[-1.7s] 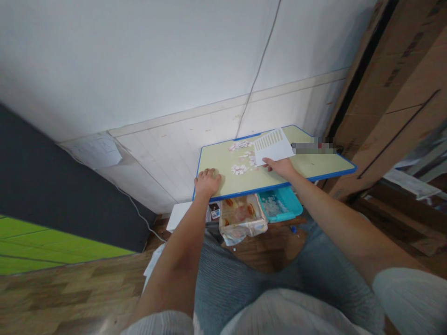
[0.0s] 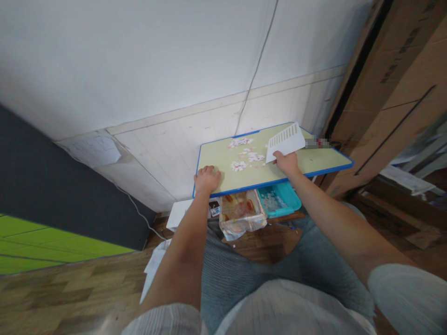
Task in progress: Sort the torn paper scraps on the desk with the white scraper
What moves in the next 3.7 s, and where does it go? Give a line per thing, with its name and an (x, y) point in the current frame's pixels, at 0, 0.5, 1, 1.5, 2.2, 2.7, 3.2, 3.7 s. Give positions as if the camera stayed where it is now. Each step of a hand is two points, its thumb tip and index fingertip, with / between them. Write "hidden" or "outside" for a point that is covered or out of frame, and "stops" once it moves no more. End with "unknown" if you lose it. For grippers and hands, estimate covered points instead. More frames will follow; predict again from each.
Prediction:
white slotted plastic scraper: (285, 143) (285, 143) (285, 142) (284, 143) (280, 145) (278, 145) (277, 148) (282, 150)

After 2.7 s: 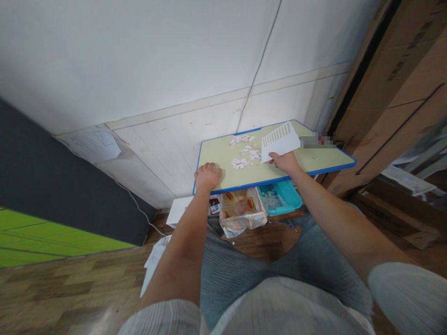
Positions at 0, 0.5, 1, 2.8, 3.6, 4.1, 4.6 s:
white slotted plastic scraper: (280, 142) (279, 145) (284, 148) (301, 140) (298, 142) (261, 145) (256, 151)
right hand: (270, 155)/(271, 157) (273, 156)/(274, 154) (279, 159)/(281, 155) (283, 154)/(285, 161) (284, 155)/(286, 158) (252, 158)/(255, 164) (247, 164)/(251, 173)

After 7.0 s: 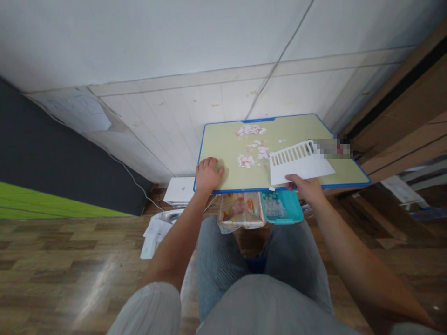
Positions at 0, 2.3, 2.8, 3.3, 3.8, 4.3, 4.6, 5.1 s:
white slotted plastic scraper: (299, 163) (282, 151) (285, 151) (292, 160) (292, 150) (271, 150) (268, 152) (273, 154)
right hand: (285, 177)/(289, 184) (268, 164)/(271, 172) (272, 168)/(275, 172) (285, 173)/(291, 176) (273, 163)/(277, 169) (258, 164)/(263, 171) (257, 167)/(261, 172) (260, 168)/(264, 175)

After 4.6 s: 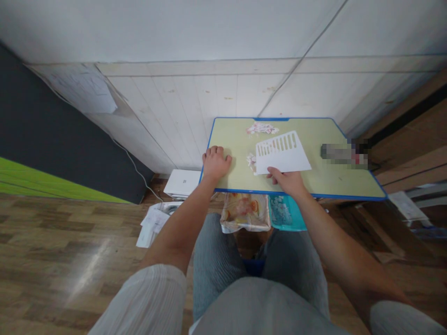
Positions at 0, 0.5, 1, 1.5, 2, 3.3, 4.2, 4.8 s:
white slotted plastic scraper: (281, 154) (287, 156) (291, 155) (299, 158) (299, 158) (303, 163) (314, 168) (312, 167)
right hand: (268, 168)/(271, 174) (270, 169)/(274, 178) (273, 169)/(277, 178) (280, 170)/(283, 177) (280, 170)/(282, 178) (287, 176)/(288, 183) (296, 181)/(299, 190) (295, 181)/(297, 189)

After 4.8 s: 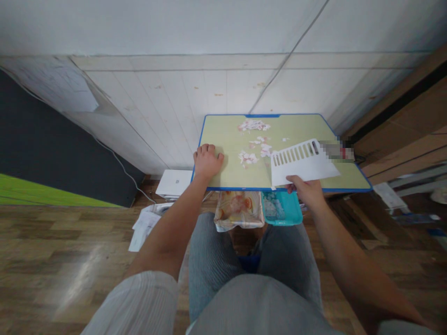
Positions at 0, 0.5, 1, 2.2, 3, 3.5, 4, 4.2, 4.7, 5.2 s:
white slotted plastic scraper: (302, 163) (306, 164) (290, 161) hidden (267, 175) (285, 165) (287, 177) (277, 176) (261, 169) (273, 159)
right hand: (287, 177)/(289, 185) (290, 179)/(293, 186) (277, 175)/(281, 183) unknown

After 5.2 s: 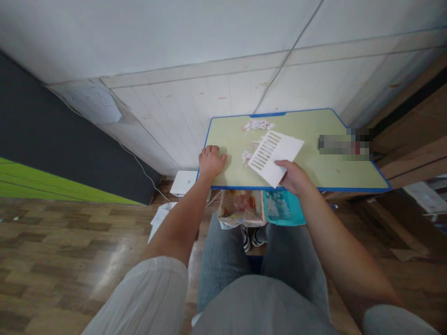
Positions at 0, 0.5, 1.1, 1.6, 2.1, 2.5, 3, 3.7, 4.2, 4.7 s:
white slotted plastic scraper: (275, 157) (291, 146) (295, 150) (320, 132) (316, 135) (317, 134) (324, 149) (325, 155) (320, 117) (323, 135)
left hand: (223, 154)/(219, 150) (221, 154)/(218, 150) (220, 153)/(216, 149) (221, 144)/(220, 142) (234, 132)/(235, 135) stops
right hand: (273, 162)/(270, 159) (278, 153)/(279, 155) (282, 150)/(281, 155) (293, 136)/(298, 141) (293, 143)/(294, 150) (296, 144)/(296, 151) (300, 158)/(303, 169) (304, 163)/(309, 171) (298, 128)/(298, 133) (300, 143)/(303, 152)

